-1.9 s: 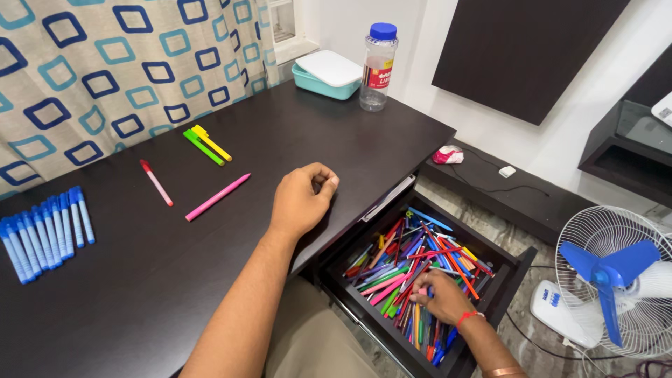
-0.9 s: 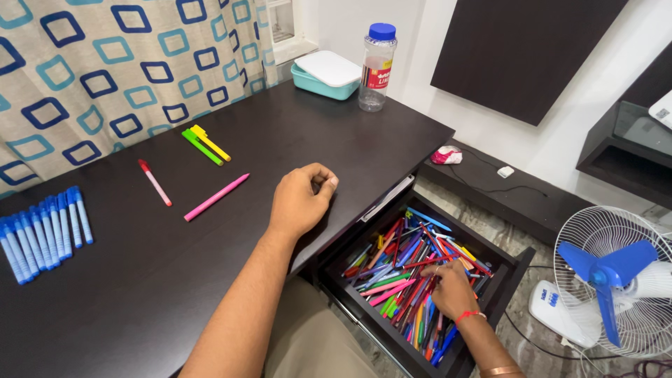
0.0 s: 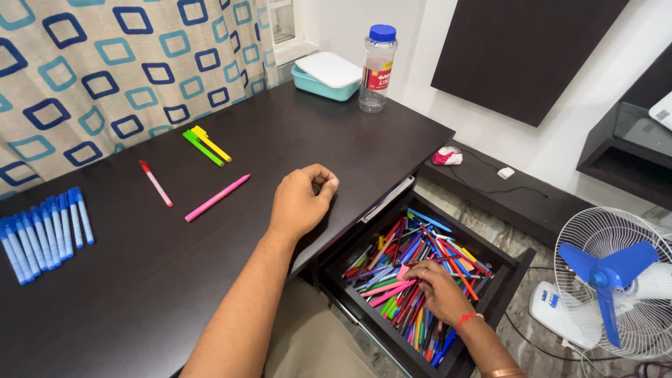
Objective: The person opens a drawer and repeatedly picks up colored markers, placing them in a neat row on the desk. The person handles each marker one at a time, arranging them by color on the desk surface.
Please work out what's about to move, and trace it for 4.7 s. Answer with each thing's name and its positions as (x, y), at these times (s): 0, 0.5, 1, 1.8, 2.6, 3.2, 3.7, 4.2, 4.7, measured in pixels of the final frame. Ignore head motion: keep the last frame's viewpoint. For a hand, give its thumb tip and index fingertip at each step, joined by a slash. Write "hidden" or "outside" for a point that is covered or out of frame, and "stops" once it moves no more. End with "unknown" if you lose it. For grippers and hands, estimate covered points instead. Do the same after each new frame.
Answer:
right hand: (422, 285)/(405, 278) (434, 296)/(409, 268) (425, 310)/(396, 295) (425, 299)/(404, 292) (444, 281)/(444, 263) (466, 285)/(457, 290) (463, 303)/(429, 291) (445, 326)/(416, 327) (451, 317)/(414, 284)

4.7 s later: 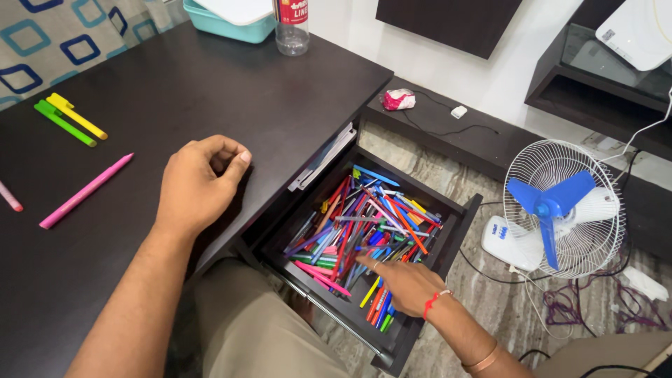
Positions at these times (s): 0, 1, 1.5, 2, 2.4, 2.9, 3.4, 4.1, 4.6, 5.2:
right hand: (398, 287)/(359, 257) (393, 284)/(364, 264) (346, 252)/(313, 231) (370, 263)/(343, 249) (381, 259)/(359, 246) (332, 260)/(309, 244) (370, 231)/(356, 222) (364, 266)/(343, 263) (368, 258)/(350, 255) (339, 276)/(328, 259)

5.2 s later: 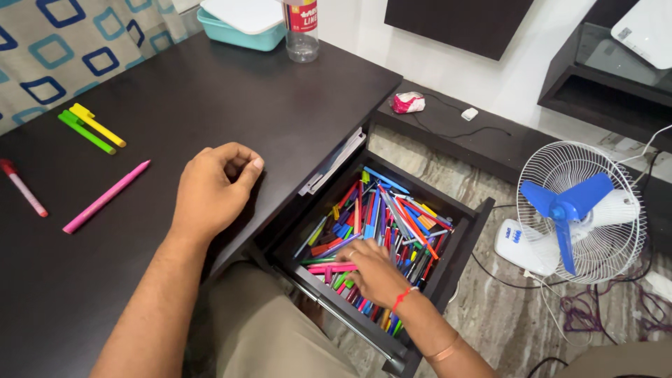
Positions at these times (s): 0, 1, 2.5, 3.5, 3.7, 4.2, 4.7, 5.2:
pink pen: (106, 196) (106, 196) (106, 196) (79, 178) (80, 176) (82, 179) (89, 180) (92, 180)
bright pink pen cap: hidden (275, 151) (160, 136) (159, 134) (156, 136) (157, 133) (145, 134) (139, 138)
left hand: (260, 164)/(255, 163) (217, 136)/(221, 141) (63, 173)/(55, 164) (82, 179)/(69, 174) (80, 178)/(70, 174) (85, 181)/(73, 173) (89, 182)/(78, 173) (91, 182)/(80, 173)
right hand: (350, 278)/(338, 261) (271, 158)/(272, 145) (160, 135)/(166, 122) (156, 117)/(165, 126) (149, 134)/(158, 127) (149, 147)/(158, 118) (150, 138)/(135, 124) (143, 146)/(142, 123)

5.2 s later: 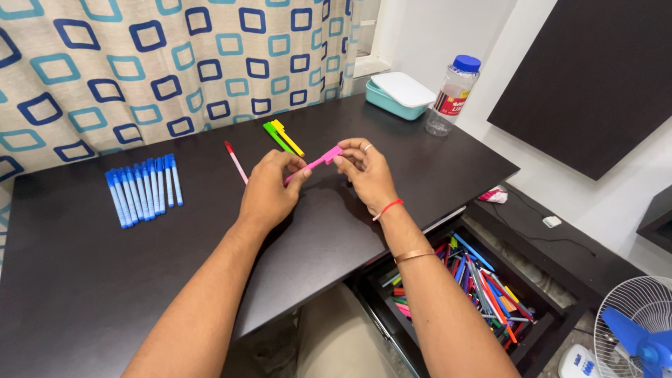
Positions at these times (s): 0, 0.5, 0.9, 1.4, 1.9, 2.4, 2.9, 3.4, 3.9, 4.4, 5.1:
pink pen: (301, 171) (300, 171) (301, 172) (303, 173) (296, 150) (299, 160) (312, 142) (315, 138) (299, 131) (296, 134) (298, 136)
bright pink pen cap: (333, 154) (326, 158) (322, 162) (320, 163) (304, 135) (288, 136) (305, 120) (309, 119) (291, 120) stops
left hand: (308, 172)/(302, 165) (305, 172)/(300, 164) (307, 173)/(301, 169) (309, 174)/(302, 168) (297, 152)/(296, 150) (301, 154)/(295, 156) (307, 162)/(298, 164) (304, 159)/(298, 167) stops
right hand: (335, 160)/(337, 145) (337, 162)/(335, 152) (335, 167)/(330, 157) (333, 167)/(330, 161) (313, 181)/(314, 163) (313, 187)/(315, 179) (322, 171)/(324, 164) (323, 157)/(325, 153) (310, 139)/(309, 135) (307, 140)/(306, 136) (323, 135)/(319, 133)

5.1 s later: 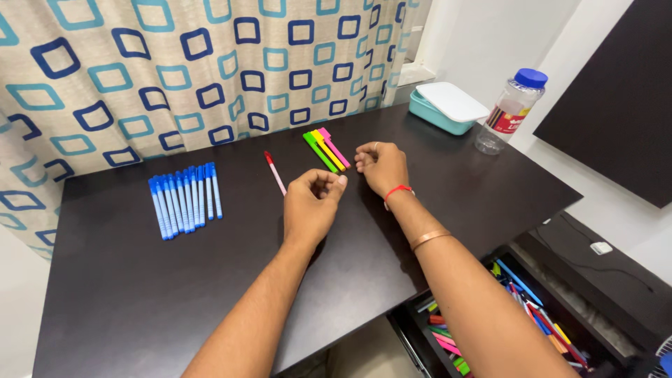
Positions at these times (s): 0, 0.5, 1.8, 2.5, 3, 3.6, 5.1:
left hand: (344, 179)/(339, 185) (349, 186)/(341, 189) (470, 199)/(467, 196) (475, 208)/(474, 205) stops
right hand: (364, 153)/(359, 150) (417, 182)/(411, 178) (485, 197)/(472, 188) (550, 290)/(540, 282) (531, 347)/(512, 316) (523, 351)/(512, 340) (522, 351)/(498, 321)

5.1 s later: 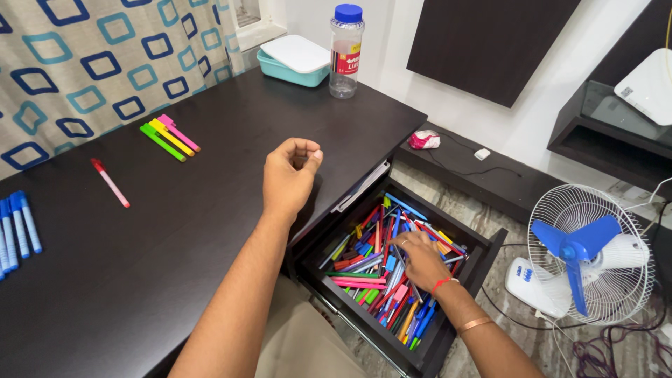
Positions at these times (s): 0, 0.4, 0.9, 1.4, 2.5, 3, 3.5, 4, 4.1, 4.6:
solid blue pen: (396, 226) (396, 226) (396, 226) hidden (417, 167) (325, 132) (278, 141) (283, 145) (279, 135) (240, 151)
left hand: (319, 152)/(318, 150) (320, 153)/(319, 150) (320, 153)/(319, 151) (320, 154)/(319, 151) (316, 152)/(315, 149) (301, 138)/(303, 138) (279, 134)/(284, 139) (286, 137)/(284, 134) (286, 138)/(284, 135) (242, 159)/(237, 151)
right hand: (415, 263)/(391, 245) (411, 265)/(389, 253) (404, 261)/(392, 242) (394, 258)/(386, 252) (414, 193)/(418, 182) (333, 160)/(332, 149) (303, 139)/(299, 147) (294, 132)/(299, 134) (288, 140)/(294, 136) (282, 140)/(292, 140)

